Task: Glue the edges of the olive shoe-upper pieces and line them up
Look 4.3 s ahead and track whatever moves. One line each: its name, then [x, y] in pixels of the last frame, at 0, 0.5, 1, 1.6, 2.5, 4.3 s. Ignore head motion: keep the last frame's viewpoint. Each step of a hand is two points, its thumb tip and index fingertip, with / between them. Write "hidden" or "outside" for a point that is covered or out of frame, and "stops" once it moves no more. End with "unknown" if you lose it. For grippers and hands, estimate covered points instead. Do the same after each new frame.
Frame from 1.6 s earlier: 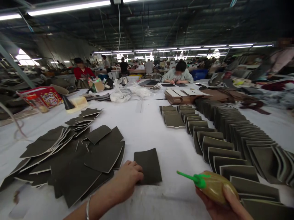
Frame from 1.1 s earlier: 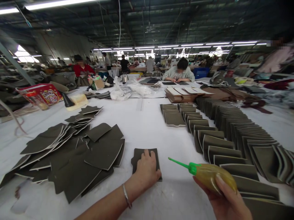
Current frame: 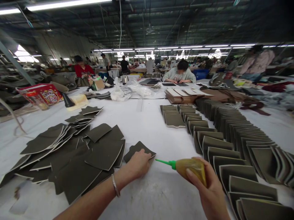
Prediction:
glue bottle with green nozzle: [190, 170] [177, 164] [179, 165] [180, 165] [177, 172] [180, 181]
left hand: [146, 162]/[150, 162] [147, 162]/[155, 156] [147, 163]/[154, 157] [149, 162]/[153, 156] [146, 161]/[153, 155] [147, 156]/[149, 152]
right hand: [190, 169]/[195, 160] [171, 165]/[179, 154] [175, 163]/[181, 155] [175, 165]/[182, 158] [172, 174]/[178, 166] [185, 173]/[179, 171]

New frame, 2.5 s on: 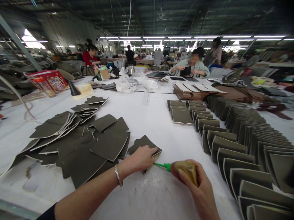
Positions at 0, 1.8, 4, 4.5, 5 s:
glue bottle with green nozzle: [184, 171] [187, 180] hidden [210, 173] [209, 174]
olive shoe-upper piece: [145, 152] [145, 154] [184, 120] stops
olive shoe-upper piece: [109, 146] [109, 146] [114, 145] [146, 162] [144, 161]
left hand: [151, 156]/[157, 150] [152, 151]/[154, 147] [120, 150]/[116, 142] [156, 175]/[157, 171] [154, 176]/[155, 166]
right hand: [179, 172]/[185, 164] [193, 173]/[186, 170] unknown

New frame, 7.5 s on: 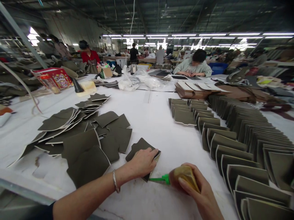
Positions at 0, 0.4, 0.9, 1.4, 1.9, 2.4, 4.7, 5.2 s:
glue bottle with green nozzle: [183, 178] [184, 173] [184, 176] [185, 172] [187, 168] [183, 185] hidden hidden
olive shoe-upper piece: [143, 156] [143, 156] [143, 157] [143, 157] [142, 158] [142, 157] [186, 123] [186, 123]
left hand: [153, 160]/[158, 153] [152, 160]/[158, 153] [152, 159]/[159, 153] [152, 159]/[160, 152] [153, 159]/[160, 152] [152, 159]/[159, 151] [182, 129]/[181, 132] [128, 145]/[126, 137]
right hand: [182, 175]/[184, 166] [182, 173]/[187, 165] [184, 173]/[188, 164] [183, 174]/[186, 163] [186, 165]/[190, 157] [182, 180]/[185, 171] unknown

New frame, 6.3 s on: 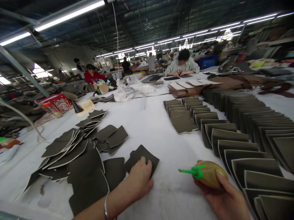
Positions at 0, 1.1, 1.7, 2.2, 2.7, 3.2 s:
glue bottle with green nozzle: [210, 175] [182, 166] [182, 167] [183, 162] [183, 168] [180, 175]
left hand: [148, 180]/[151, 167] [151, 166]/[158, 159] [152, 166]/[158, 158] stops
right hand: [215, 170]/[206, 163] [176, 168]/[183, 155] [176, 163]/[184, 155] [179, 162]/[185, 154] [178, 167]/[184, 158] [176, 176]/[180, 167]

